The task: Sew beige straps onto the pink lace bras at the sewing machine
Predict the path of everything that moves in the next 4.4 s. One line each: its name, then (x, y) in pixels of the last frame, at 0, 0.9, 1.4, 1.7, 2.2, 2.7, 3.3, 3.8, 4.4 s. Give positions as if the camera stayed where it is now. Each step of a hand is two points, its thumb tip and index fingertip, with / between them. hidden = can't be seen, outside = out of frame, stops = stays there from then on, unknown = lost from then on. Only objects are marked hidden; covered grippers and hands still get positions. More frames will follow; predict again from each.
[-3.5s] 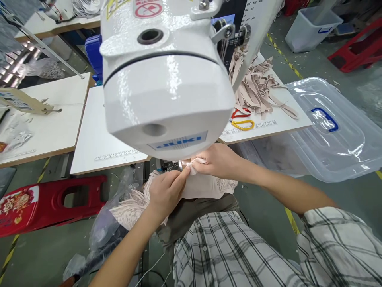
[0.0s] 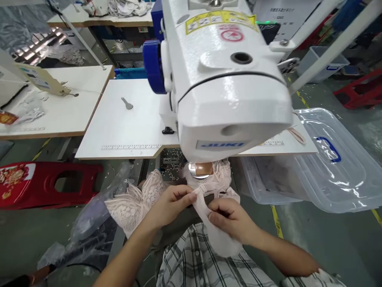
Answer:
pink lace bra: (215, 219) (189, 208) (193, 210) (209, 210) (206, 210) (196, 211) (191, 210) (190, 208) (209, 208)
red and yellow scissors: (258, 137) (258, 137) (258, 137) (258, 137) (246, 159) (207, 203) (203, 206) (201, 204) (240, 141)
left hand: (194, 194)/(194, 204) (180, 184)/(181, 184) (185, 186)/(186, 193) (188, 188)/(186, 198) (188, 187)/(191, 187) (188, 187)/(191, 190) (184, 184)/(184, 192) (182, 183)/(183, 189) (181, 185)/(186, 182)
right hand: (204, 212)/(210, 220) (187, 190)/(184, 191) (188, 191)/(182, 189) (231, 153)/(223, 147) (246, 160)/(245, 153) (208, 206)/(205, 195) (209, 212)/(204, 197) (205, 204)/(200, 196) (238, 141)/(238, 137)

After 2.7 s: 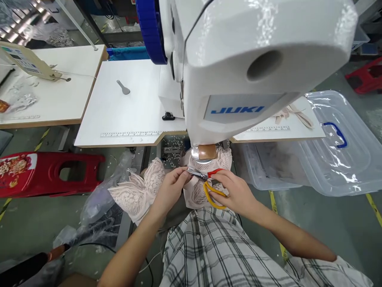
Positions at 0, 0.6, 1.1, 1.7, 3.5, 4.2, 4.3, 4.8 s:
pink lace bra: (200, 194) (195, 192) (193, 191) (212, 191) hidden (220, 166) (221, 165) (223, 161)
red and yellow scissors: (212, 184) (208, 188) (206, 186) (246, 124) hidden (254, 118) stops
left hand: (191, 171)/(194, 174) (187, 167)/(187, 175) (184, 167)/(186, 173) (184, 169)/(189, 167) (198, 158)/(199, 151) (197, 157)/(196, 150) (198, 156)/(196, 152) (208, 155)/(206, 156)
right hand: (211, 189)/(209, 179) (212, 195)/(207, 181) (208, 187)/(203, 180) (243, 124)/(243, 120) unknown

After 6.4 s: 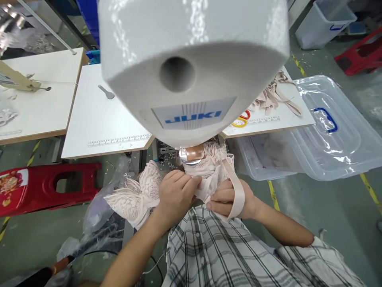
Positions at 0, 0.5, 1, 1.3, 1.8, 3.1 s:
pink lace bra: (214, 182) (213, 178) (217, 186) (213, 209) (215, 201) (214, 197)
beige strap: hidden hidden hidden hidden (244, 66) (205, 175)
left hand: (195, 180)/(200, 181) (219, 243)/(209, 248) (192, 178)/(185, 165) (222, 192)/(211, 202) (208, 178)/(206, 187) (201, 185)/(201, 185)
right hand: (208, 202)/(210, 209) (225, 177)/(213, 173) (226, 189)/(227, 191) (222, 123)/(223, 124) (243, 79)/(240, 79) (204, 177)/(198, 179)

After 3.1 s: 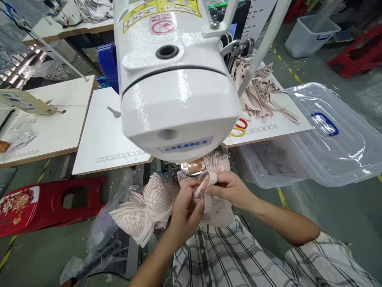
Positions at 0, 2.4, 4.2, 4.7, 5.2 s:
pink lace bra: (215, 209) (208, 192) (212, 178) (217, 180) (219, 178)
left hand: (202, 197)/(203, 197) (191, 170)/(194, 165) (205, 177)/(200, 162) (203, 177)/(201, 160) (202, 176)/(202, 159)
right hand: (204, 190)/(199, 192) (192, 144)/(196, 145) unknown

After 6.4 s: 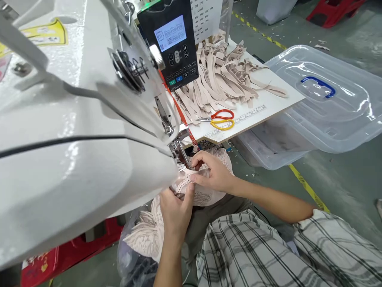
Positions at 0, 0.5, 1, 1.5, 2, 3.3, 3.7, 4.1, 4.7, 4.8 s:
pink lace bra: (200, 190) (200, 189) (224, 211) (215, 222) (197, 217) (200, 202) (185, 204) (188, 211) (177, 211) (177, 210)
beige strap: hidden hidden (205, 189) (200, 220) (75, 239) hidden (185, 197) (199, 218) (188, 203) (188, 201)
left hand: (190, 182)/(173, 181) (193, 183)/(171, 179) (192, 213)/(185, 200) (190, 213)/(207, 206) (29, 246)/(24, 255) (205, 223)/(210, 215) (184, 207)/(190, 201) (197, 218)/(197, 227) (185, 210)/(186, 202) (185, 210)/(187, 201)
right hand: (190, 176)/(194, 168) (190, 180)/(194, 168) (211, 196)/(205, 194) (204, 229)/(205, 227) (218, 198)/(220, 200) (201, 183)/(205, 185) (191, 206)/(192, 205) (200, 220)/(199, 216) (190, 213)/(187, 213) (190, 209)/(186, 209)

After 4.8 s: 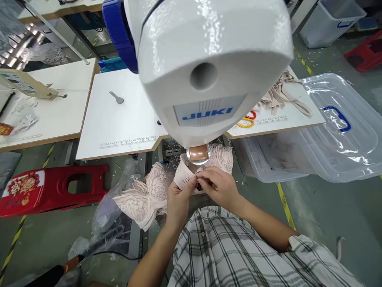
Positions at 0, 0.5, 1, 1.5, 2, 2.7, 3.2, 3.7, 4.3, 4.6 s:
pink lace bra: (187, 177) (191, 177) (194, 175) (197, 173) (197, 175) (194, 174) (197, 174) (197, 176) (194, 166) (190, 161)
beige strap: (199, 172) (204, 178) (208, 177) (215, 175) (213, 176) (215, 174) (215, 174) (215, 172) (210, 152) (208, 149)
left hand: (196, 177)/(196, 173) (202, 183)/(203, 184) (201, 178)/(200, 182) (202, 179)/(201, 179) (204, 181)/(203, 184) (201, 180)/(201, 178) (206, 180)/(203, 181) (208, 175)/(202, 176) (189, 202)/(182, 163) (195, 175)/(200, 161)
right hand: (200, 178)/(195, 179) (204, 179)/(203, 183) (206, 179)/(204, 182) (211, 178)/(215, 177) (211, 180)/(212, 179) (209, 177)/(208, 179) (208, 179)/(207, 180) (207, 177)/(206, 179) (209, 162)/(210, 165) (207, 152)/(218, 151)

